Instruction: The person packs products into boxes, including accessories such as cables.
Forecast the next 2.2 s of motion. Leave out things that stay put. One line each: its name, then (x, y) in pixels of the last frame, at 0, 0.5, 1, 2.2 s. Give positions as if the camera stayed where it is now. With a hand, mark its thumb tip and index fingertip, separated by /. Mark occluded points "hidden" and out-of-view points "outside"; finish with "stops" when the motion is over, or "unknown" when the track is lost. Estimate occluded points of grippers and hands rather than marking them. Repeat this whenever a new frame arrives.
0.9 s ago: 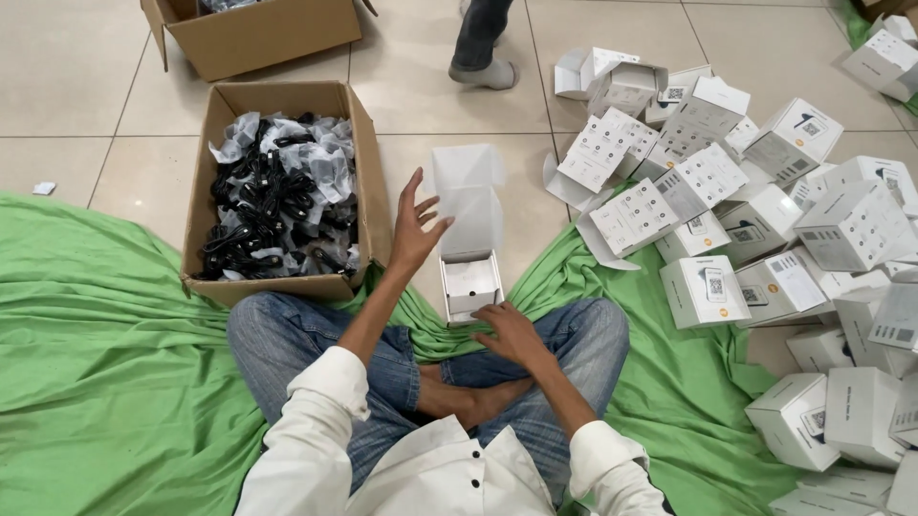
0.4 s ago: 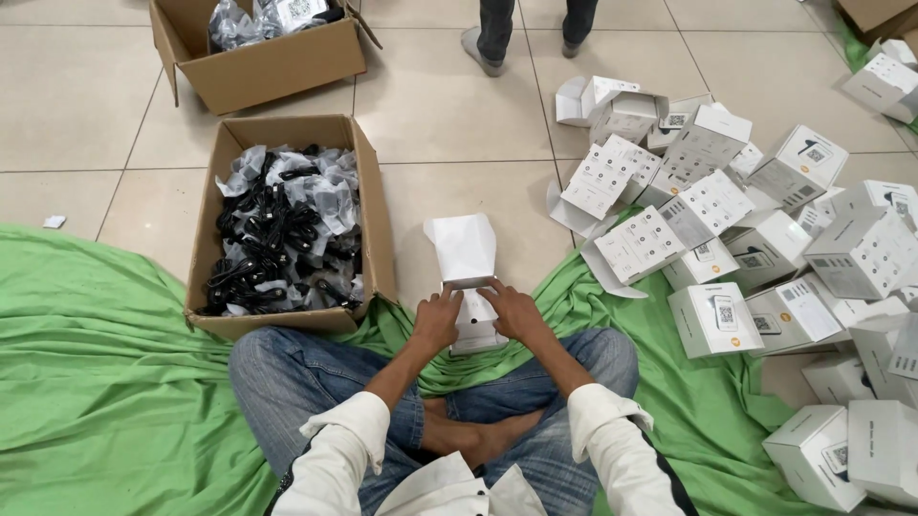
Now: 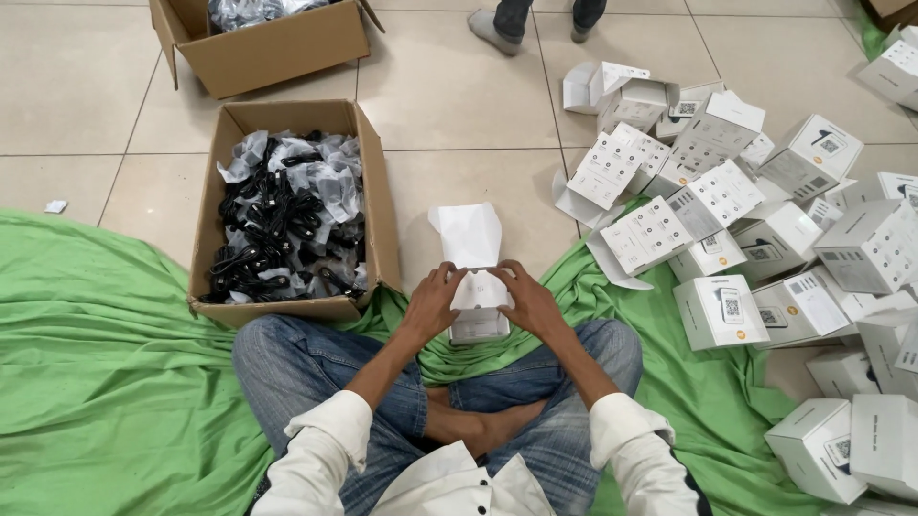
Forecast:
white cardboard insert: (479, 291) (558, 274) (571, 256) (571, 256)
left hand: (453, 311)/(466, 270) (470, 293)/(476, 264) (364, 273)/(366, 265) (328, 277)/(329, 272)
right hand: (500, 311)/(491, 271) (559, 300)/(568, 259) (389, 294)/(379, 271) (332, 297)/(326, 268)

